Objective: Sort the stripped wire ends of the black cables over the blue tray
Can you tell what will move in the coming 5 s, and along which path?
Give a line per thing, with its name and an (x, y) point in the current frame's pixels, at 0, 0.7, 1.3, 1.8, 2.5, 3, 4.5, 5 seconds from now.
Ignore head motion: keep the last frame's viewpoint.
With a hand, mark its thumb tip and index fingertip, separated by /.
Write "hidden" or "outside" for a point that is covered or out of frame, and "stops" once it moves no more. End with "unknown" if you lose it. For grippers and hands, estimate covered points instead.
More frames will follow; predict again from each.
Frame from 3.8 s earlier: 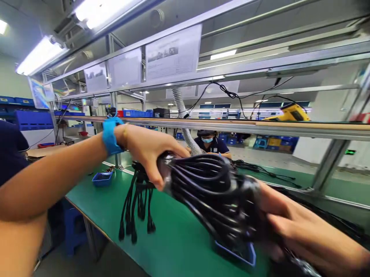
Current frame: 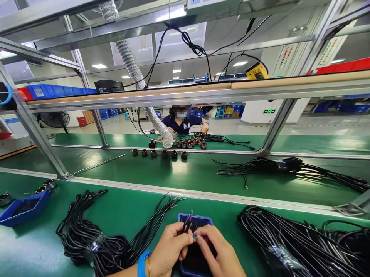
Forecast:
left hand: (193, 237)/(191, 239) (195, 240)/(192, 242) (198, 233)/(193, 239) (202, 237)/(194, 242) (201, 242)/(196, 245) (197, 242)/(194, 241) (196, 238)/(192, 238) (198, 238)/(193, 243)
right hand: (199, 237)/(195, 240) (210, 237)/(207, 240) (211, 236)/(206, 235) (207, 241)/(200, 237) (212, 238)/(204, 234) (207, 241)/(198, 237) (199, 230)/(196, 236) (205, 237)/(201, 238)

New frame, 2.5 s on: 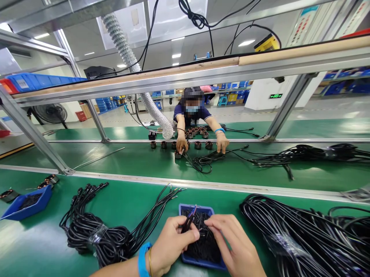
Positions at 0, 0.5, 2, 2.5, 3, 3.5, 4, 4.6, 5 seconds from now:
left hand: (202, 233)/(196, 236) (197, 233)/(195, 231) (197, 229)/(193, 229) (198, 229)/(194, 234) (201, 230)/(195, 237) (201, 228)/(193, 235) (200, 228)/(192, 235) (200, 231)/(194, 234) (200, 240)/(195, 241)
right hand: (213, 229)/(205, 226) (208, 232)/(198, 228) (200, 220)/(197, 226) (206, 229)/(202, 229) (208, 229)/(204, 233) (204, 231)/(202, 228) (209, 232)/(204, 232) (206, 235)/(198, 227) (206, 228)/(207, 215)

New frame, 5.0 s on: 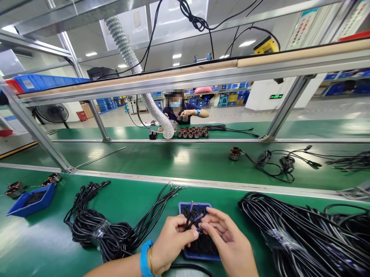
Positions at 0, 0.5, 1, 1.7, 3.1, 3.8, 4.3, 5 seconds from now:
bunch of black cables with stripped ends: (188, 225) (189, 225) (188, 224) (181, 227) (180, 226) (179, 227) (180, 226) (186, 223)
left hand: (200, 234)/(195, 236) (200, 235)/(194, 237) (201, 232)/(195, 232) (202, 233)/(183, 229) (198, 227)/(180, 229) (197, 227)/(182, 228) (197, 227)/(182, 228) (198, 228)/(196, 226)
right hand: (206, 223)/(207, 211) (206, 226)/(201, 217) (206, 229)/(200, 217) (197, 228)/(195, 226) (200, 223)/(196, 225) (242, 221)/(240, 219) (209, 229)/(206, 232) (212, 225)/(210, 216)

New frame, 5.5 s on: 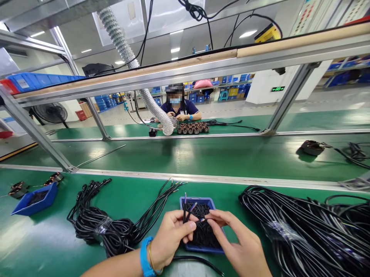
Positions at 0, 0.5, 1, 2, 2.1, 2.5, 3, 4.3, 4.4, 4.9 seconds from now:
left hand: (200, 223)/(197, 221) (202, 225)/(198, 222) (205, 232)/(194, 227) (197, 215)/(195, 216) (198, 216)/(194, 217) (199, 219)/(195, 219) (199, 221)/(195, 220) (204, 222)/(197, 224) stops
right hand: (213, 220)/(209, 215) (207, 225)/(204, 213) (199, 227)/(197, 224) (200, 211)/(197, 216) (203, 211)/(196, 211) (210, 217)/(207, 211) (216, 220)/(213, 215) (215, 221)/(214, 205) stops

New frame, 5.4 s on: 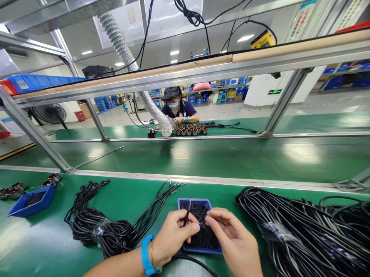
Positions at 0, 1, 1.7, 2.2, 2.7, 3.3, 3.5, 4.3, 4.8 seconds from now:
bunch of black cables with stripped ends: (188, 222) (185, 220) (186, 219) (188, 222) (190, 223) (191, 225) (191, 226) (192, 228) (193, 229)
left hand: (204, 225)/(197, 227) (198, 219)/(189, 220) (192, 219)/(191, 223) (194, 222)/(193, 227) (198, 222)/(198, 226) (198, 225)/(198, 231) (200, 225)/(198, 230) (203, 229)/(203, 231) (204, 229)/(206, 233)
right hand: (209, 219)/(211, 216) (203, 238)/(201, 241) (197, 215)/(194, 219) (213, 217)/(205, 215) (208, 221)/(200, 220) (206, 218)/(206, 215) (205, 218)/(205, 216) (207, 221)/(208, 222) (208, 222)/(208, 225)

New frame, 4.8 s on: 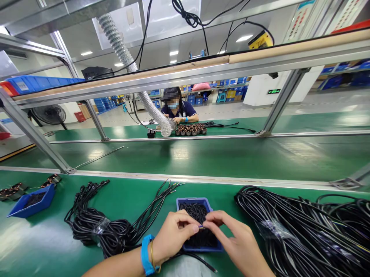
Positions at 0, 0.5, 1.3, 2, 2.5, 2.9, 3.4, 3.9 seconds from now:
bunch of black cables with stripped ends: (191, 228) (191, 227) (191, 228) (166, 260) (166, 260) (166, 260) (166, 260) hidden
bunch of black cables with stripped ends: hidden hidden hidden (162, 197) (158, 198) (161, 202) (169, 192) (191, 206)
left hand: (202, 227)/(204, 231) (202, 226)/(200, 234) (201, 227)/(200, 234) (167, 222)/(163, 214) (152, 213)/(153, 208) (158, 215)/(156, 207) (175, 188)/(172, 194) (206, 211)/(200, 212)
right hand: (206, 220)/(206, 223) (210, 219)/(205, 214) (208, 223)/(202, 224) unknown

